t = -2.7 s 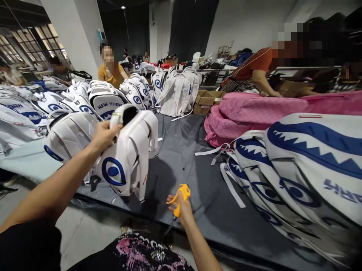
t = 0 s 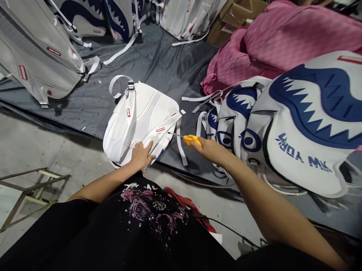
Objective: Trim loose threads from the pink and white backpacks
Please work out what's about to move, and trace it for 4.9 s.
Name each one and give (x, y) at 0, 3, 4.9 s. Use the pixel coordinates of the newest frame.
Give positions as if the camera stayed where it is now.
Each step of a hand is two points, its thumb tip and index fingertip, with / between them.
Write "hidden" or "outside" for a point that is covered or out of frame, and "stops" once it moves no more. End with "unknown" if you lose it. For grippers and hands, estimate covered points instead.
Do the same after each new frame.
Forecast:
orange air blow gun: (192, 141) (160, 191) hidden
white and blue shark backpack: (141, 124) (155, 130) (154, 119)
left hand: (154, 156)/(152, 143) (151, 153)/(156, 148) (161, 127)/(164, 130)
right hand: (193, 139)/(197, 141) (158, 195)/(157, 190) unknown

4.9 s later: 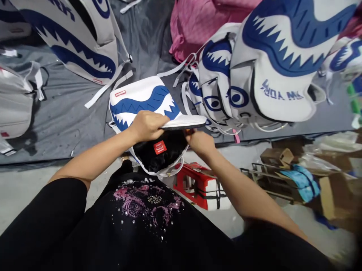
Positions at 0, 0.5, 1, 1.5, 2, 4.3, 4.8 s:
orange air blow gun: hidden (171, 159) (177, 155) (162, 142) (200, 155) hidden hidden
white and blue shark backpack: (148, 120) (152, 123) (162, 119) (177, 110) (166, 113) (273, 58) (273, 58)
left hand: (158, 126)/(162, 126) (160, 121)/(163, 121) (164, 114)/(167, 114) (177, 120)/(178, 118) (169, 112)/(167, 110) (265, 28)/(258, 17) outside

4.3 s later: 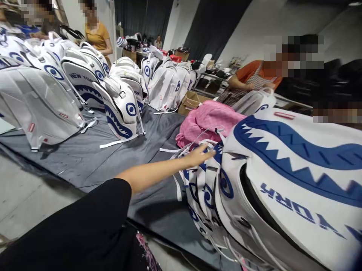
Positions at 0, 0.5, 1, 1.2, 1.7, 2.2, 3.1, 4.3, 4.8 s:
orange air blow gun: hidden hidden hidden (146, 210) (130, 202) (155, 148) (129, 145) (150, 180) (144, 166)
white and blue shark backpack: (120, 109) (120, 109) (96, 116) (87, 141) (99, 147) (110, 168) (102, 166) (104, 166) (106, 166)
left hand: (209, 150)/(209, 143) (142, 92)/(139, 83) (107, 127)/(103, 126) (102, 171)/(100, 173) (79, 160)/(69, 150) (77, 179)/(75, 167) (82, 168)/(90, 174) (105, 195)/(107, 185) (107, 187)/(110, 180)

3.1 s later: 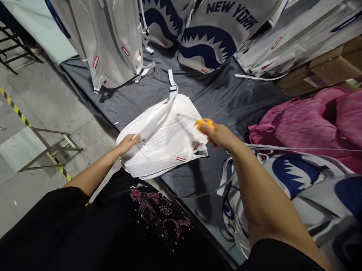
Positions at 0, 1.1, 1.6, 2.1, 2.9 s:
orange air blow gun: (205, 126) (222, 183) (220, 164) (171, 198) (164, 181)
white and blue shark backpack: (161, 138) (162, 138) (165, 139) (167, 137) (168, 141)
left hand: (141, 133)/(144, 140) (157, 166)/(158, 156) (160, 160)/(162, 152) (126, 134)/(129, 138) (143, 132)/(140, 144)
right hand: (195, 131)/(197, 140) (214, 183)/(219, 188) (213, 165)/(222, 169) (167, 199)/(170, 203) (160, 181)/(161, 185)

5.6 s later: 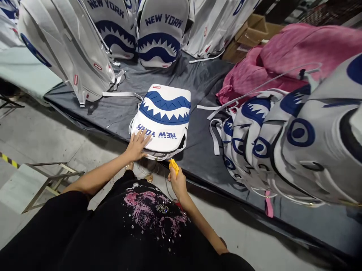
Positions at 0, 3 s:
orange air blow gun: (174, 166) (186, 141)
white and blue shark backpack: (162, 120) (200, 93)
left hand: (146, 154)/(151, 140) (195, 112)/(191, 114)
right hand: (172, 167)/(170, 170) (183, 138)/(184, 140)

